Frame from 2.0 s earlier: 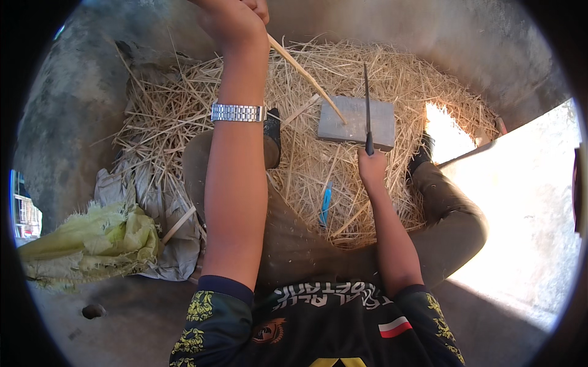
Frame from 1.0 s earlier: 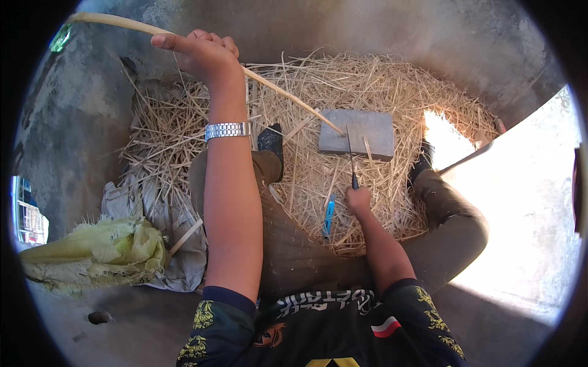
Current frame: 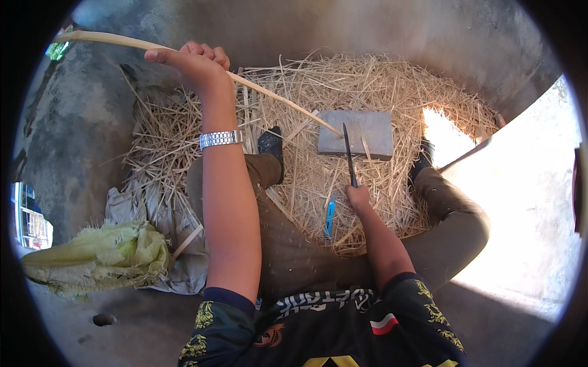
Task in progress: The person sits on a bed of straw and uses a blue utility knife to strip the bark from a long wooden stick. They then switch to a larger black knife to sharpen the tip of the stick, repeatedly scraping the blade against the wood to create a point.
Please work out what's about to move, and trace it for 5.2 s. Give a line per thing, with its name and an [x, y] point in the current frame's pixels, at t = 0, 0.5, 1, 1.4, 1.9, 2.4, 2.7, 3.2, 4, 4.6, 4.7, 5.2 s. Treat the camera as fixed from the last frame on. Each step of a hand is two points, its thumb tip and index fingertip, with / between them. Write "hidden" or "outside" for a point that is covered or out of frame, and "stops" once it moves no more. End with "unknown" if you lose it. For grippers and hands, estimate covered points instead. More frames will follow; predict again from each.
long bamboo stick: [237, 79] [203, 39] [204, 37] [200, 41] [199, 43] [211, 44] [211, 46] [204, 47] [201, 45] [207, 46] [208, 47] [213, 48]
large black knife: [349, 156] [392, 105] [389, 147] [428, 127] [424, 150] [409, 139] [364, 102] [414, 109] [333, 120] [384, 131] [340, 141] [340, 143]
left hand: [139, 67]/[190, 68] [157, 41]/[216, 52] [159, 43]/[221, 53] [156, 50]/[219, 58] [155, 53]/[218, 60] [164, 44]/[227, 63] [162, 50]/[224, 68] [161, 56]/[223, 66] [162, 51]/[226, 60] unknown
right hand: [346, 184]/[349, 192] [337, 156]/[337, 171] [338, 176]/[336, 189] [350, 167]/[344, 182] [349, 172]/[343, 186] [348, 170]/[349, 187] [344, 167]/[348, 183] [360, 159]/[362, 171] [337, 171]/[343, 185] [345, 166]/[344, 180] [337, 176]/[341, 188] [334, 183]/[336, 196]

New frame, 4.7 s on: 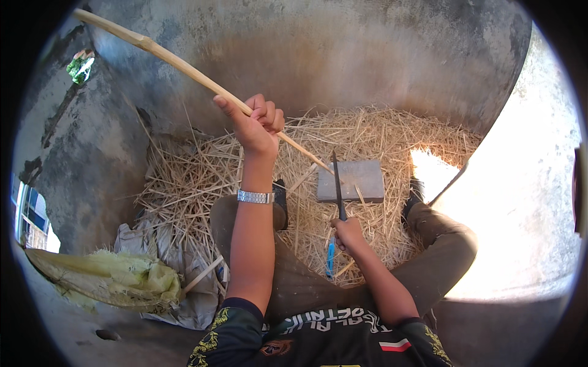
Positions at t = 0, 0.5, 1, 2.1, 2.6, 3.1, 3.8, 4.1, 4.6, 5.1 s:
long bamboo stick: [237, 110] [241, 112] [242, 110] [230, 126] [230, 119] [244, 116] [219, 103] [228, 99] [297, 163] [270, 104]
large black knife: [338, 187] [338, 189] [335, 177] [363, 155] [363, 144] [419, 175] [338, 169] [336, 184] [434, 157] [425, 151]
right hand: [336, 217]/[340, 227] [334, 223]/[336, 234] [330, 218]/[338, 225] [341, 203]/[343, 210] [343, 197]/[346, 209] [346, 203]/[346, 218] [340, 208]/[346, 219] [332, 233]/[344, 236] [385, 202]/[390, 219] [375, 209]/[382, 225]

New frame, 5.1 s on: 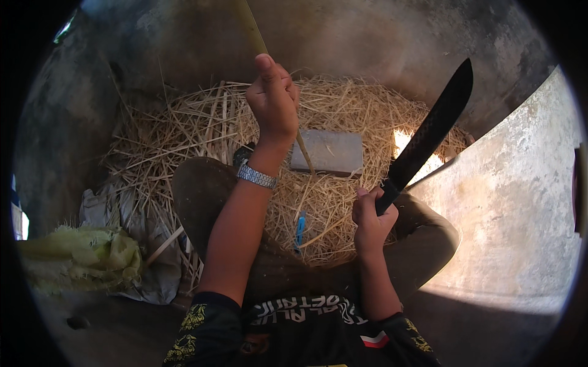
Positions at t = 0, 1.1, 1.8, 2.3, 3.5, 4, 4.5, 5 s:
long bamboo stick: [261, 50] [239, 81] [231, 88] [238, 85] [250, 91] [240, 99] [217, 90] [231, 93]
large black knife: [428, 138] [307, 180] [409, 149] [323, 171] [361, 186] [303, 183] [299, 183] [314, 165]
left hand: [257, 55]/[277, 90] [236, 88]/[262, 115] [227, 97]/[254, 121] [229, 96]/[256, 121] [243, 102]/[269, 126] [212, 94]/[249, 122] [209, 100]/[241, 124] [221, 102]/[253, 127]
right hand: [363, 189]/[369, 208] [291, 227]/[304, 232] [328, 198]/[334, 211] [301, 219]/[307, 229] [300, 223]/[313, 232] [297, 229]/[307, 235] [290, 233]/[302, 238] [310, 220]/[320, 225]

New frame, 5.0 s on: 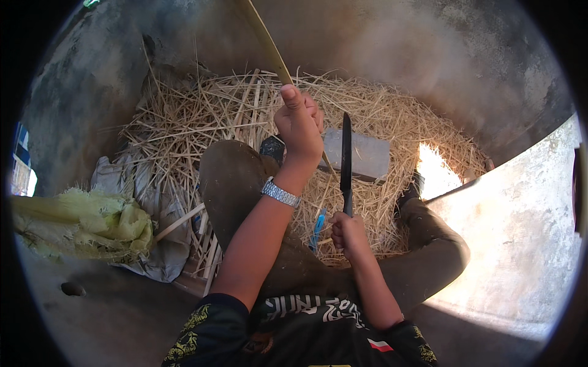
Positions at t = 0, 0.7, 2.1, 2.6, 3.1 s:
long bamboo stick: [286, 79] [283, 67] hidden [237, 94] [231, 92]
large black knife: [346, 165] [379, 155] [311, 150] [343, 188] [340, 174]
right hand: [334, 218]/[344, 225] [332, 197]/[336, 209] [320, 196]/[324, 197] [340, 219]/[344, 224] [335, 201]/[339, 206]

